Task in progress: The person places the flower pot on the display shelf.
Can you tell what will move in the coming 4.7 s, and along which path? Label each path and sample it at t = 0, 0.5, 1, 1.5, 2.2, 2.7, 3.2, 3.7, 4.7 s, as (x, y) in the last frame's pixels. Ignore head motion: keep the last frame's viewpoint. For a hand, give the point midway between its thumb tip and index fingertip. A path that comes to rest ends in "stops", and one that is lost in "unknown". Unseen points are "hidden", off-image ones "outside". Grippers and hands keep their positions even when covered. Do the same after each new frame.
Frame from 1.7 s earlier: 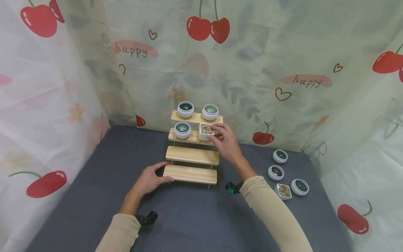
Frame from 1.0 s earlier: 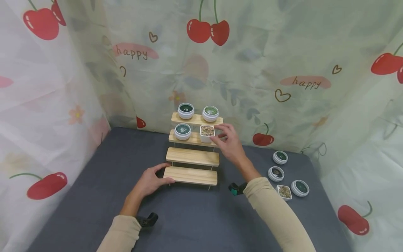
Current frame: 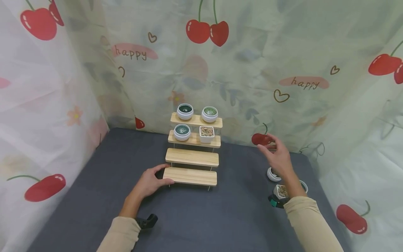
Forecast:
round white pot with dark brown inside: (273, 174) (273, 174) (273, 174) (275, 173) (272, 169) (267, 157) (255, 149) (242, 147) (206, 152)
right hand: (260, 138) (278, 152) (275, 162) (271, 167) (268, 165) (262, 153) (252, 146) (239, 145) (205, 151)

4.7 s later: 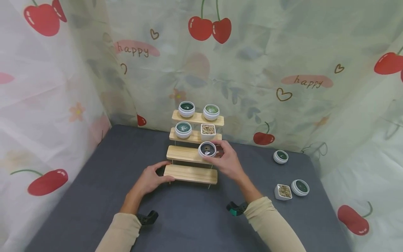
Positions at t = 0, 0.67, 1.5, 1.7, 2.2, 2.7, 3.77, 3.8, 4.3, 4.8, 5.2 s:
round white pot with dark brown inside: (207, 150) (187, 151) (180, 150) stops
right hand: (206, 149) (186, 150) (181, 148) (180, 148) (182, 148) (191, 152) (251, 151) (253, 151) (274, 156) (282, 170) (277, 182)

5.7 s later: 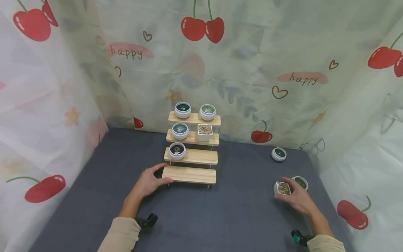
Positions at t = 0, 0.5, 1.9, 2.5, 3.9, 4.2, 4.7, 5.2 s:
square white pot with pebbles: (282, 189) (277, 183) (241, 153) (219, 151) (201, 152) stops
right hand: (275, 184) (271, 178) (235, 151) (214, 150) (197, 150) (199, 150) (226, 151) (254, 150)

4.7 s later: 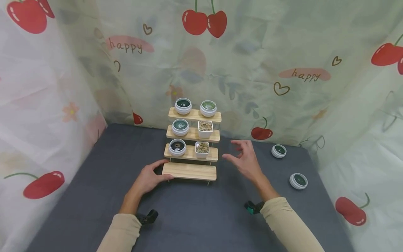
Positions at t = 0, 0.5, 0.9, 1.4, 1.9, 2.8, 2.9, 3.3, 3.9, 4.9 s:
round white pot with green inside: (298, 181) (298, 181) (298, 181) (298, 181) (298, 181) (296, 177) (294, 175) (279, 166) (244, 160) (189, 167)
right hand: (226, 148) (255, 147) (280, 151) (294, 166) (294, 174) (292, 173) (289, 171) (276, 163) (242, 158) (188, 166)

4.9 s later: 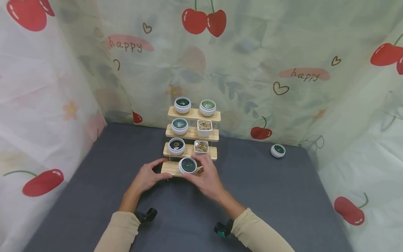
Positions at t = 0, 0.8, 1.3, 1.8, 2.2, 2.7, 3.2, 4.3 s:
round white pot with green inside: (188, 166) (176, 166) stops
right hand: (187, 165) (176, 165) (176, 164) (179, 165) (190, 169) (217, 164) (254, 153) (276, 144)

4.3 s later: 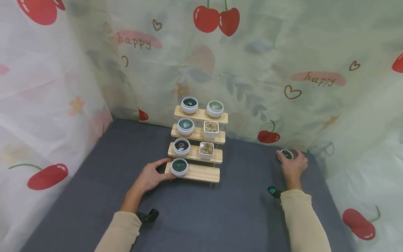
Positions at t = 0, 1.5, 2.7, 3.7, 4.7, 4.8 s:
round white pot with teal inside: (286, 155) (285, 157) (271, 137) (243, 144) (216, 165) (214, 166)
right hand: (284, 149) (283, 155) (269, 137) (242, 143) (216, 164) (214, 166)

